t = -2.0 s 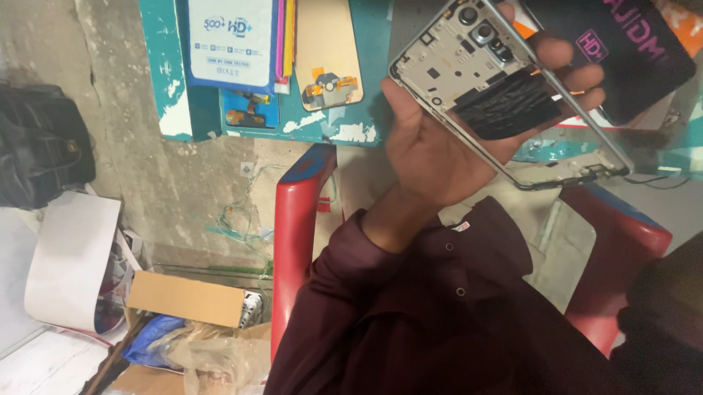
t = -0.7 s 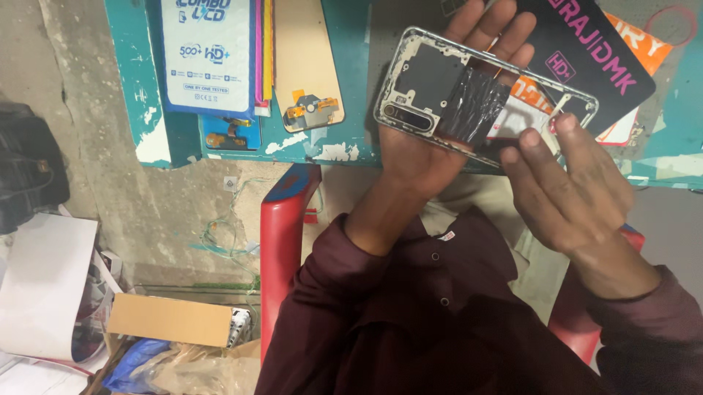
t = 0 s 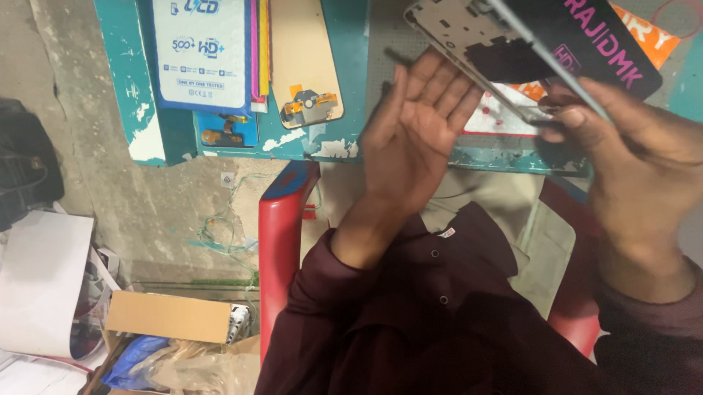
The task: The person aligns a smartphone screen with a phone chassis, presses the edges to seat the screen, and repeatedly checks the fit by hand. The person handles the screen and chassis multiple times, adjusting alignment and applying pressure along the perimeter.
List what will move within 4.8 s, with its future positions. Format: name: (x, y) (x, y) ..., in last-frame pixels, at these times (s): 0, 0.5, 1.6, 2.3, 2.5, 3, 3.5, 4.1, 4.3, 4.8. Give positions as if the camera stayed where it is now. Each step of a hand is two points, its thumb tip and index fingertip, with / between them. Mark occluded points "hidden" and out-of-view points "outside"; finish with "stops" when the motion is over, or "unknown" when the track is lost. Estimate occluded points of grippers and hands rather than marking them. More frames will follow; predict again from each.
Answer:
silver phone chassis frame: (507, 49) (517, 64) (502, 86) stops
left hand: (395, 71)/(450, 43) (392, 163)/(428, 118) (441, 213)/(441, 197) (411, 207)/(418, 198) (421, 216)/(430, 205) (401, 201)/(417, 187) (442, 190)/(441, 156) (463, 189)/(487, 161) (471, 182)/(510, 168) (431, 57)/(425, 35)
right hand: (571, 110)/(580, 86) (585, 107)/(584, 93) (549, 109)/(565, 87) (506, 162)/(511, 135) (502, 186)/(502, 153) (481, 241)/(513, 208) (474, 248)/(472, 227) (478, 186)/(501, 168) (486, 178)/(503, 163) (544, 155)/(560, 157)

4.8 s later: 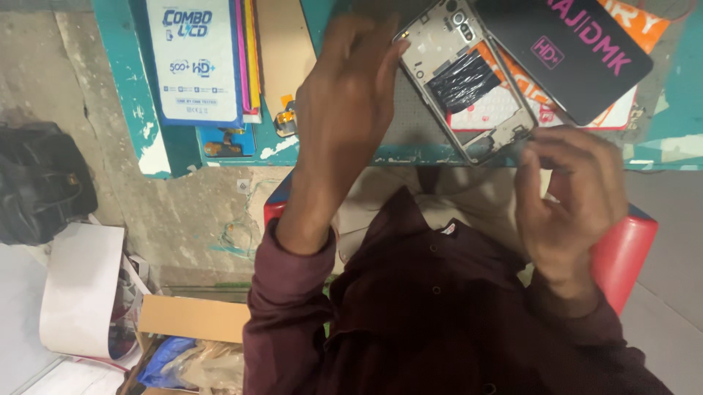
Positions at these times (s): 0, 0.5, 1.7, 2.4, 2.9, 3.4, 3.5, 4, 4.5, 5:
silver phone chassis frame: (464, 83) (469, 76) (621, 111) (562, 70) (579, 82) (579, 91) (570, 90) (559, 75) (591, 75) (591, 76)
left hand: (399, 52)/(391, 29) (393, 57)/(390, 44) (421, 162)/(393, 149) (386, 139)/(368, 132) (392, 147)/(371, 137) (425, 143)/(395, 129) (426, 144)/(395, 130) (426, 135)/(400, 116) (432, 143)/(404, 123) (426, 149)/(404, 122)
right hand: (524, 145)/(537, 147) (530, 154)/(543, 148) (554, 160)/(583, 159) (579, 189)/(620, 179) (550, 148)/(574, 162) (542, 159)/(567, 167) (537, 164)/(565, 167) (519, 144)/(552, 135) (607, 157)/(561, 135) (580, 166)/(526, 205)

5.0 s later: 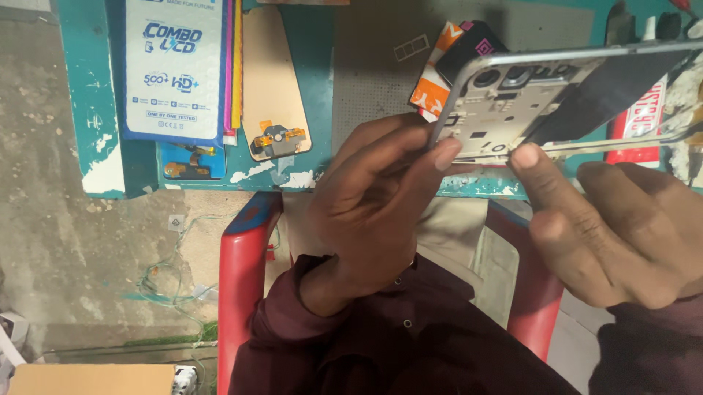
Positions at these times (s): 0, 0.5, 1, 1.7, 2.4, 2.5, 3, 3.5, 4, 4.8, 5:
silver phone chassis frame: (577, 102) (592, 113) (584, 107) (595, 111) (590, 115) (590, 116) (593, 117) (592, 123) (605, 143) (597, 143) (596, 144)
left hand: (443, 162)/(427, 139) (451, 169)/(437, 153) (449, 166)/(428, 141) (455, 162)/(435, 136) (449, 163)/(432, 142) (451, 161)/(433, 144) (453, 162)/(437, 144) (448, 172)/(430, 155) (462, 191)/(445, 164) (464, 183)/(452, 165) (461, 183)/(449, 164)
right hand: (552, 176)/(542, 193) (555, 167)/(579, 214) (556, 160)/(563, 155) (530, 168)/(515, 157) (519, 172)/(534, 173) (514, 174)/(538, 171) (529, 167)/(548, 164) (535, 172)/(561, 167) (532, 186)/(539, 196) (543, 179)/(533, 180) (549, 180)/(541, 179)

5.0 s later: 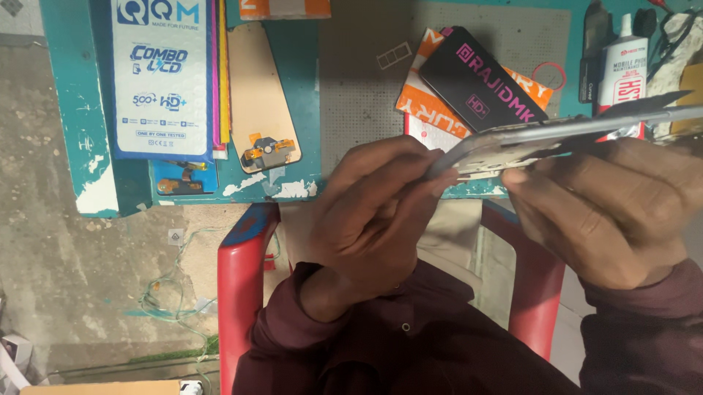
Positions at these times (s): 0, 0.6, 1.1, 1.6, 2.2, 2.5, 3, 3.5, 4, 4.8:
silver phone chassis frame: (566, 139) (565, 138) (561, 138) (552, 132) (523, 126) (520, 130) (526, 135) (522, 146) (489, 121) (457, 136)
left hand: (440, 183)/(426, 166) (437, 181)/(417, 159) (434, 180)/(412, 158) (422, 172)/(402, 154) (401, 164)/(380, 148) (400, 165)/(376, 152) (402, 170)/(381, 158) (397, 179)/(377, 168) (360, 164)/(348, 155) (373, 131)/(369, 111)
right hand: (527, 175)/(516, 175) (539, 161)/(523, 164) (544, 171)/(518, 165) (533, 170)/(515, 173) (556, 291)/(575, 309) (558, 310)/(581, 330) (465, 316)/(497, 321) (454, 249)/(464, 229) (439, 289)/(429, 269) (530, 148)/(525, 126)

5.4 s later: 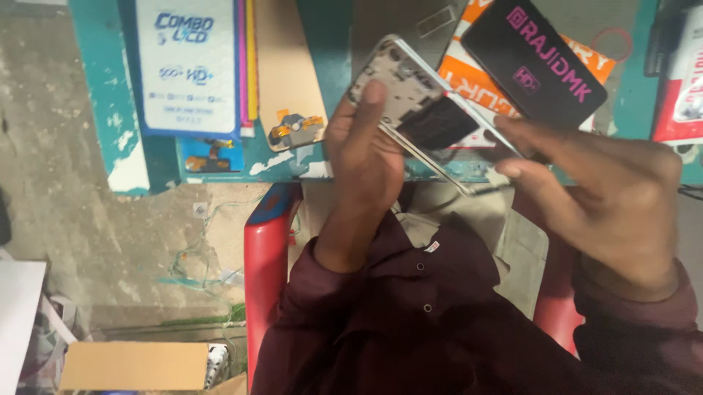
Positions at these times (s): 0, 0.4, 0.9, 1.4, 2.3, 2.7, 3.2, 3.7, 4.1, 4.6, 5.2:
silver phone chassis frame: (437, 116) (414, 125) (421, 112) (431, 105) (445, 109) (445, 107) (437, 91) stops
black phone screen with pink lettering: (534, 64) (537, 60) (529, 52) (545, 58) (553, 63) (546, 64) (551, 66) (529, 75) (522, 68) (518, 67) (512, 67)
left hand: (373, 92)/(388, 77) (351, 86)/(378, 74) (363, 79)/(375, 66) (385, 80)/(396, 66) (396, 67)/(408, 66) (398, 61)/(392, 64) (449, 93)/(454, 65) (491, 122)/(492, 101) (490, 119)/(491, 98) (485, 118)/(489, 97) (486, 114)/(486, 95)
right hand: (508, 164)/(524, 125) (529, 93)/(584, 8) (519, 106)/(583, 5) (538, 105)/outside (544, 117)/(579, 67) (539, 115)/(571, 74) (538, 122)/(578, 56) (523, 144)/(600, 20) (520, 141)/(562, 45) (517, 139)/(548, 53) (510, 136)/(547, 45)

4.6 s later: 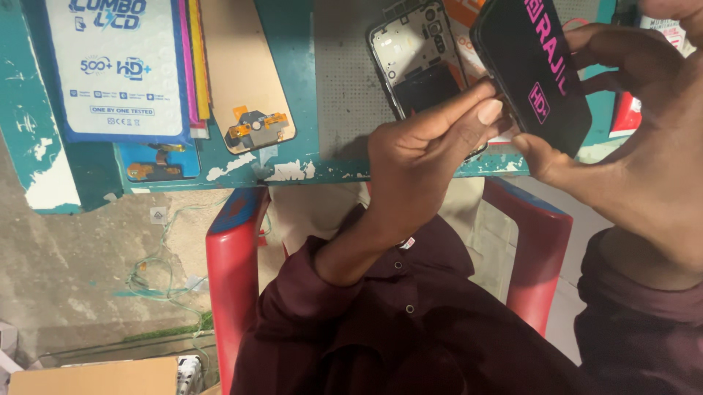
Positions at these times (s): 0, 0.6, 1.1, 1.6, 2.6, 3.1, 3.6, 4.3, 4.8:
left hand: (487, 122)/(490, 97) (488, 117)/(487, 94) (500, 133)/(500, 105) (507, 129)/(503, 100) (504, 123)/(503, 95) (504, 129)/(502, 102) (505, 129)/(507, 103) (510, 128)/(510, 102) (500, 124)/(502, 103)
right hand: (519, 144)/(562, 51) (512, 141)/(563, 42) (516, 152)/(564, 49) (507, 149)/(563, 50) (512, 150)/(571, 49) (518, 146)/(652, 26) (519, 145)/(664, 30) (521, 150)/(666, 36) (522, 150)/(670, 37)

